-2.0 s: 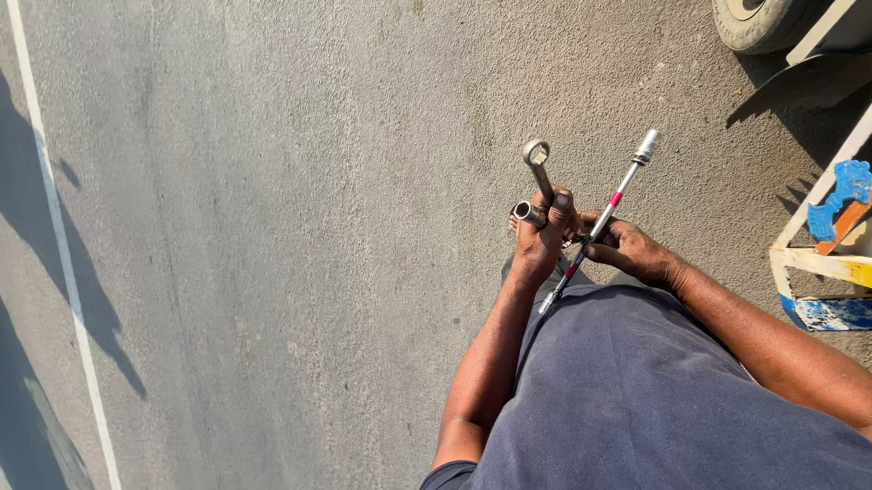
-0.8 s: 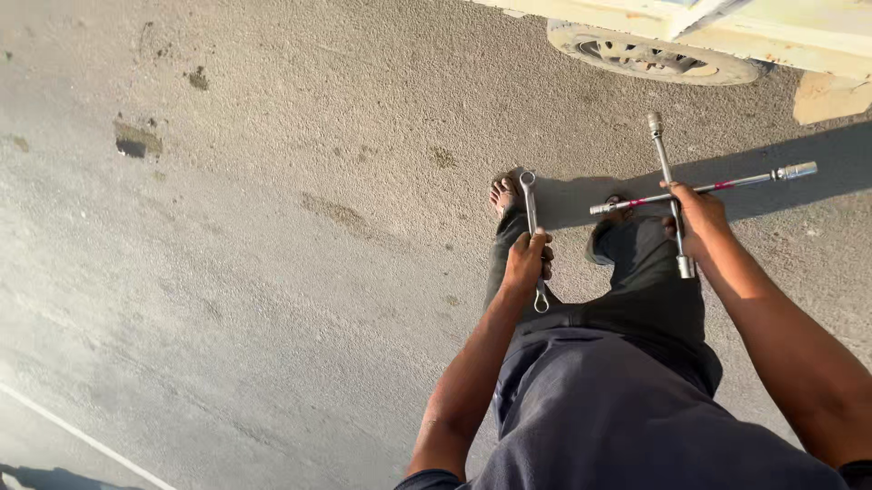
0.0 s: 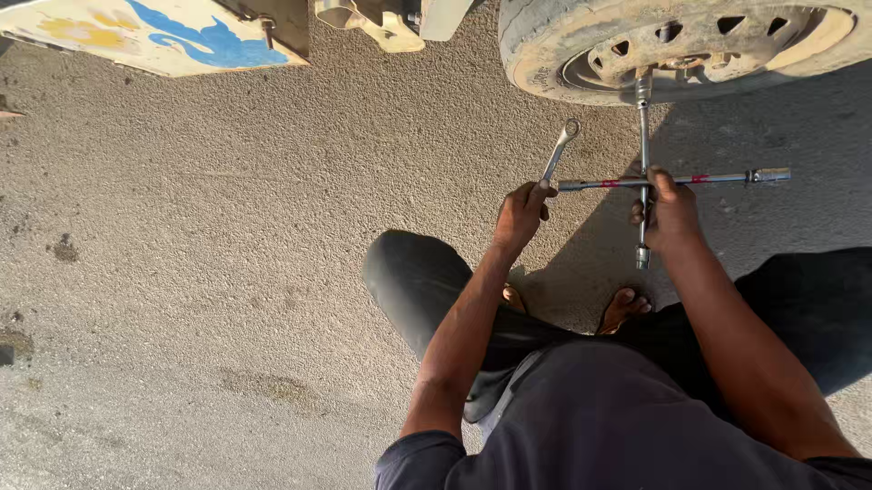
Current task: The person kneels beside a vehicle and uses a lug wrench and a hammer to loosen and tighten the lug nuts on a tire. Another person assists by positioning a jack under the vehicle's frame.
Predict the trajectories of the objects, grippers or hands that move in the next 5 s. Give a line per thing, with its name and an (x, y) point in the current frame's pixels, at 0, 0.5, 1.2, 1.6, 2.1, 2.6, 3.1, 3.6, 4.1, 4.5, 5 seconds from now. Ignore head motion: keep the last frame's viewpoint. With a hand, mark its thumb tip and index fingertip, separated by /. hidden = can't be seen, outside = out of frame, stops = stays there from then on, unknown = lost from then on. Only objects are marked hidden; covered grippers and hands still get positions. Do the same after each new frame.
cross lug wrench with red bands: (644, 181) (615, 219) stops
dull steel ring spanner: (542, 185) (625, 212) (714, 148) (712, 116) (723, 135) outside outside outside outside (692, 233) (760, 259)
left hand: (543, 183)/(553, 196) (594, 174)/(596, 155) (594, 119)/(604, 99) (592, 99)/(596, 84) (599, 120)/(593, 102) (589, 241)/(584, 222) (575, 250)/(568, 235) (577, 247)/(568, 233) (576, 249)/(567, 234) (572, 251)/(561, 239) (571, 253)/(560, 241)
right hand: (656, 168)/(646, 176) (644, 163)/(625, 163) (642, 86)/(629, 79) (632, 83)/(618, 76) (648, 92)/(629, 93) (821, 138)/(800, 130) (865, 98)/(843, 71) (822, 63)/(798, 62) (738, 121)/(718, 117) (649, 159)/(657, 163) (695, 53)/(663, 61)

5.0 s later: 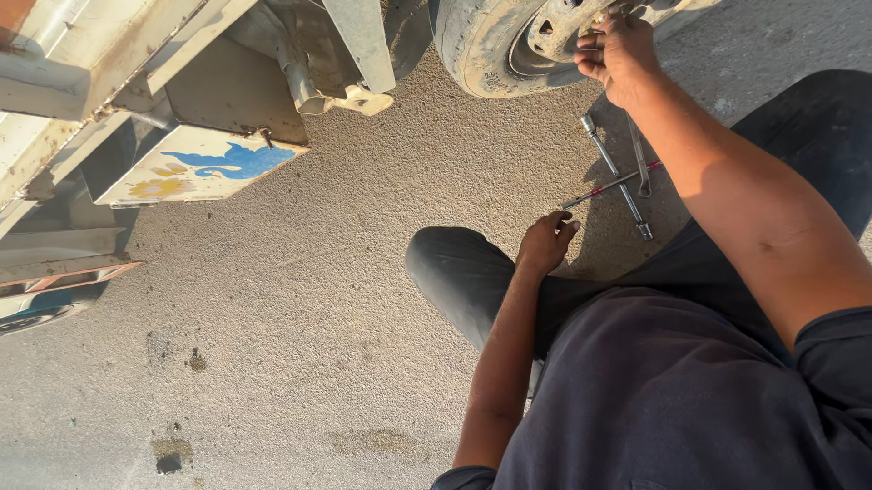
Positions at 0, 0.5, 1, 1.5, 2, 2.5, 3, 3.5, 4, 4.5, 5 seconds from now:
left hand: (578, 224)/(568, 217) (579, 223)/(569, 216) (579, 223)/(568, 216) (579, 227)/(568, 219) (579, 228)/(569, 221) (579, 228)/(570, 220) (581, 227)/(570, 220) (576, 222)/(566, 217) (586, 81)/(569, 37) outside outside
right hand: (613, 4)/(593, 23) outside/(594, 29) (613, 2)/(595, 32) outside/(643, 10) (655, 2)/(649, 9) (611, 2)/(599, 32) (609, 9)/(592, 30) (598, 17)/(584, 42) outside outside outside

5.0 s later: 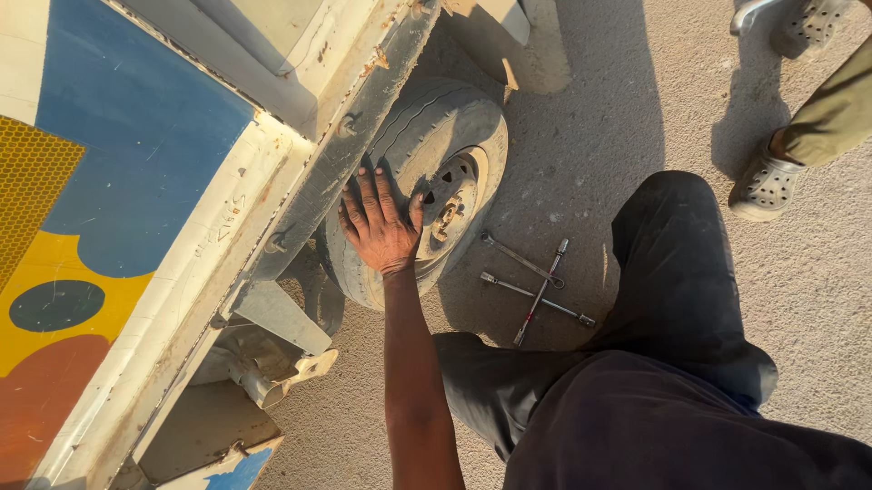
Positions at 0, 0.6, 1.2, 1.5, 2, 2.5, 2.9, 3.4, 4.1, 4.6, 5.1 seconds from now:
long shiny offset ring spanner: hidden (579, 161) (500, 265) (447, 272) (421, 255) (449, 266) (457, 268) (477, 260) (451, 260) (443, 257) (438, 258)
shiny steel ring spanner: hidden (590, 171) (485, 302) (484, 282) stops
left hand: (418, 191)/(376, 168) (487, 218)/(447, 187) (487, 316)/(473, 318) (454, 328)/(453, 322) (373, 330)/(377, 303) (425, 315)/(442, 312) (407, 327)/(427, 310) (451, 248)/(424, 236) (445, 291)/(442, 296) (422, 288)/(418, 290) (435, 278)/(421, 277)
right hand: outside/(765, 8) (584, 140)/(566, 158) (497, 214)/(493, 239) (465, 216)/(450, 244) (447, 209)/(434, 230) (453, 222)/(448, 240) (460, 239)/(458, 251) (467, 233)/(469, 244) (450, 236)/(446, 239) (443, 242)/(438, 240) (552, 217)/(557, 205)

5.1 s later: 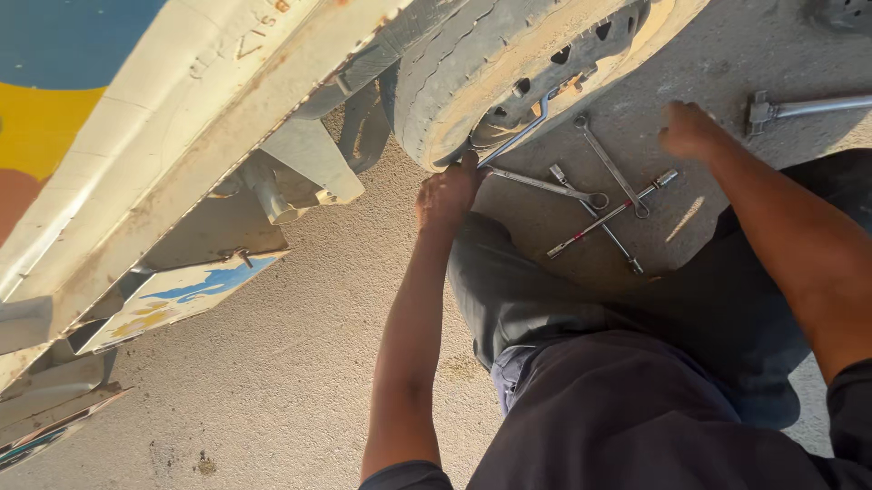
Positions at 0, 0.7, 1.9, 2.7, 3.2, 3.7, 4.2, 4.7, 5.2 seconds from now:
long shiny offset ring spanner: (504, 146) (488, 164) (516, 143) (508, 146) (539, 147) (566, 164) (568, 154) (541, 142) (529, 124)
metal-handled hammer: (807, 108) (655, 194) (423, 284) (584, 263) (629, 215) (626, 186) (643, 193) (648, 188) (651, 172)
left hand: (492, 172)/(472, 162) (499, 167)/(484, 155) (541, 132)/(531, 115) (523, 149)/(502, 143) (544, 152)/(533, 145) (600, 145)/(603, 131) (576, 161)/(564, 156) (560, 142)/(541, 145) (548, 118)/(531, 114)
right hand: (658, 131)/(672, 115) (647, 173)/(651, 156) (519, 249)/(541, 241) (612, 244)/(625, 256) (640, 222)/(653, 239) (634, 209)/(645, 232) (635, 208)/(640, 226) (630, 197)/(636, 212) (629, 181)/(636, 199)

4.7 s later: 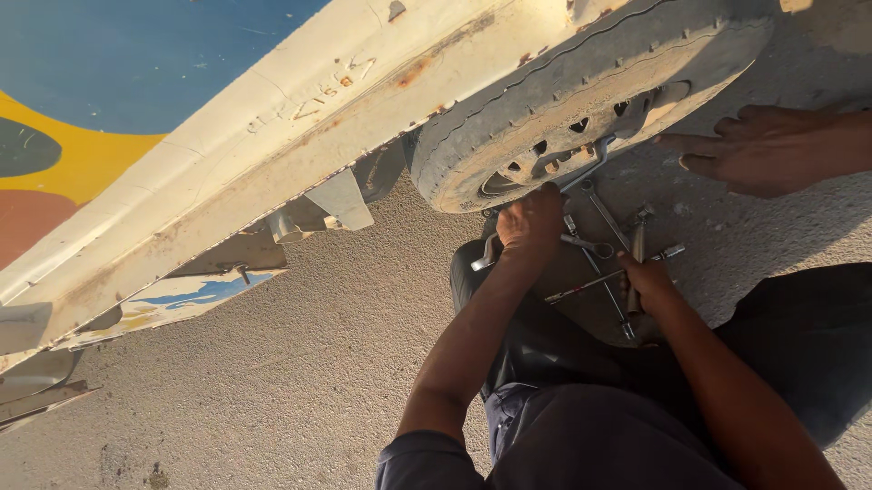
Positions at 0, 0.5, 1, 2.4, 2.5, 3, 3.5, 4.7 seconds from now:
long shiny offset ring spanner: (548, 199) (540, 183) (550, 186) (553, 184) (558, 189) (565, 183) (570, 191) (598, 187)
metal-handled hammer: (638, 257) (642, 246) (511, 277) (508, 270) (505, 288) (564, 270) (635, 272) (620, 241)
left hand: (564, 202)/(547, 201) (558, 181)/(543, 175) (554, 175)/(547, 172) (557, 198)/(541, 180) (561, 199)/(544, 177) (568, 201)/(547, 187) (573, 215)/(552, 190) (537, 135)/(493, 101)
right hand: (619, 255)/(623, 269) (620, 243)/(625, 260) (527, 291)/(542, 273) (525, 299)/(549, 285) (521, 305)/(543, 283) (572, 299)/(588, 293) (622, 278)/(654, 262) (595, 171)/(599, 172)

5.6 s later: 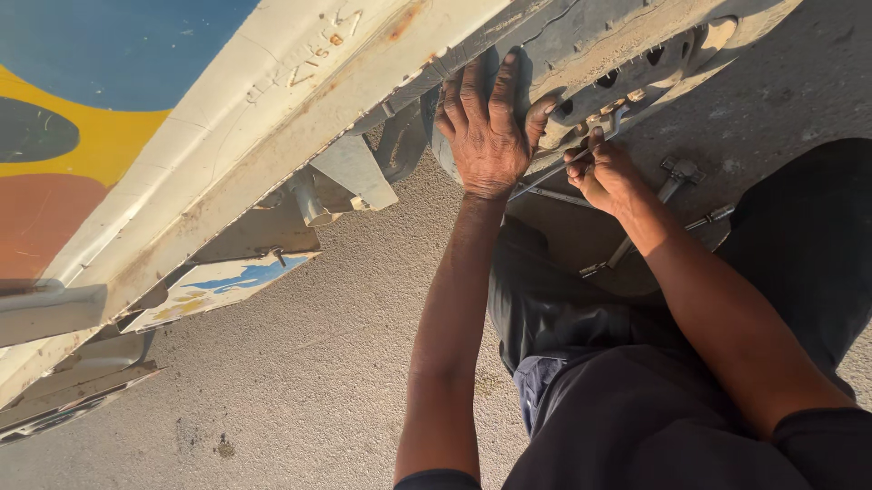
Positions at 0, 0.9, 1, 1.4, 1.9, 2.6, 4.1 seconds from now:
metal-handled hammer: (654, 206) (654, 206) (654, 206) (654, 206) (654, 206) (648, 213) (525, 366)
left hand: (555, 102)/(507, 57) (538, 209)/(551, 181) (541, 207)/(542, 171) (541, 185)/(518, 189) (539, 180)/(520, 183) (526, 184)/(525, 169) (581, 177)/(574, 144)
right hand: (598, 125)/(582, 144) (590, 127)/(576, 149) (591, 125)/(575, 148) (591, 123)/(579, 141) (591, 122)/(573, 142) (625, 208)/(621, 210) (574, 318)/(583, 294)

